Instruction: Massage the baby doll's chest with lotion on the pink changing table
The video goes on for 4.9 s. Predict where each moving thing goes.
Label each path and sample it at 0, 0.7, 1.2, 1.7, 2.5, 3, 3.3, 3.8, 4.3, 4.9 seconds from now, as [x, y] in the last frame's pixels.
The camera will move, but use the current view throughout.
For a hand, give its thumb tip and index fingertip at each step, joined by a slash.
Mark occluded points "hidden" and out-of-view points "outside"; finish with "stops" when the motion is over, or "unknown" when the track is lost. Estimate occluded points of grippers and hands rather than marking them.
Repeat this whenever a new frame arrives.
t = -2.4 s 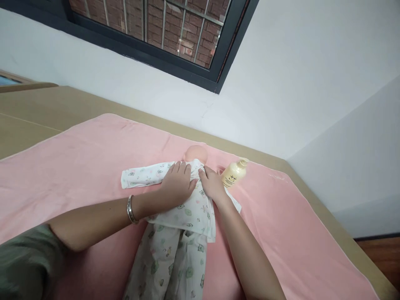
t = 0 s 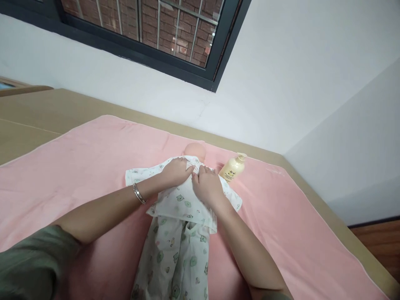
left hand: [193, 164]/[188, 165] [191, 165]/[190, 164] [190, 166]/[190, 161] [191, 169]/[191, 161] [193, 175]/[192, 163] [191, 170]/[189, 164] [195, 174]/[189, 165] [191, 168]/[188, 161] [191, 170]/[190, 164] [195, 173]/[191, 167]
right hand: [195, 171]/[198, 170] [195, 173]/[198, 164] [194, 172]/[196, 162] [197, 169]/[198, 160] [200, 166]/[199, 166] [198, 172]/[198, 175] [200, 166]/[199, 169] [198, 169]/[198, 166] stops

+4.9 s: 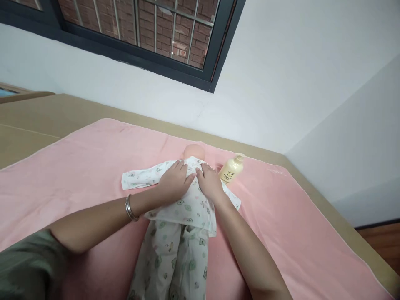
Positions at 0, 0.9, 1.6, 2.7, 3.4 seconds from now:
left hand: [192, 174]/[189, 168] [186, 168]/[184, 157] [187, 168]/[184, 158] [185, 166]/[188, 160] [216, 140]/[227, 148]
right hand: [198, 167]/[198, 166] [192, 170]/[190, 164] [194, 171]/[190, 164] [192, 168]/[191, 166] [244, 155]/[239, 151]

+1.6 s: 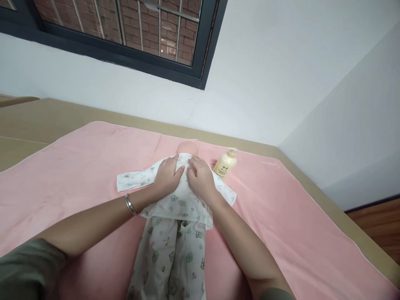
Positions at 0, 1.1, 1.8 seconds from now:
left hand: [182, 165]/[178, 155] [180, 164]/[182, 157] [208, 136]/[219, 143]
right hand: [188, 168]/[184, 161] [186, 164]/[185, 162] [236, 149]/[231, 145]

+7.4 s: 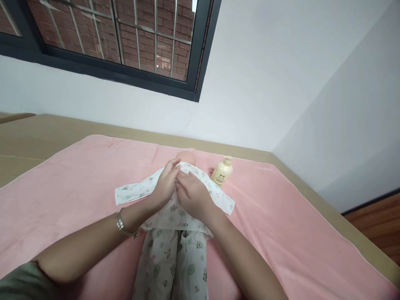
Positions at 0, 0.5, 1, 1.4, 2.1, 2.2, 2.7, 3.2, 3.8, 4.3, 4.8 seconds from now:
left hand: [178, 165]/[181, 161] [176, 170]/[179, 168] [178, 175]/[179, 167] [180, 177]/[179, 170] [181, 184]/[183, 179] [181, 185]/[184, 181] [180, 180]/[179, 181] [178, 174]/[178, 177] [179, 174]/[179, 176] stops
right hand: [177, 185]/[168, 178] [182, 176]/[185, 166] [189, 173]/[191, 166] [185, 177]/[189, 169] [189, 175]/[187, 176] [189, 174]/[188, 175] [186, 177]/[185, 174] [183, 181]/[187, 175] [184, 179]/[187, 169] [186, 175]/[186, 168] [186, 178]/[188, 172]

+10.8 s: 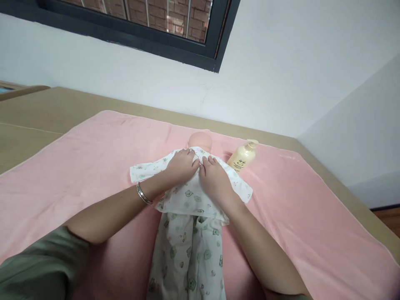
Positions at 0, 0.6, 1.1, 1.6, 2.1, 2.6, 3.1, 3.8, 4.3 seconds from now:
left hand: [195, 158]/[194, 159] [195, 163]/[195, 162] [200, 170]/[198, 159] [193, 159]/[193, 157] [195, 159]/[194, 153] [196, 154]/[197, 150] [197, 157]/[194, 151] [198, 160]/[197, 153] [198, 161]/[195, 151]
right hand: [203, 164]/[201, 158] [202, 164]/[204, 156] [204, 160]/[206, 151] [199, 165]/[199, 155] [203, 164]/[205, 154] [202, 155]/[203, 149] [202, 154]/[203, 149] [204, 154]/[205, 149] [204, 154]/[205, 152]

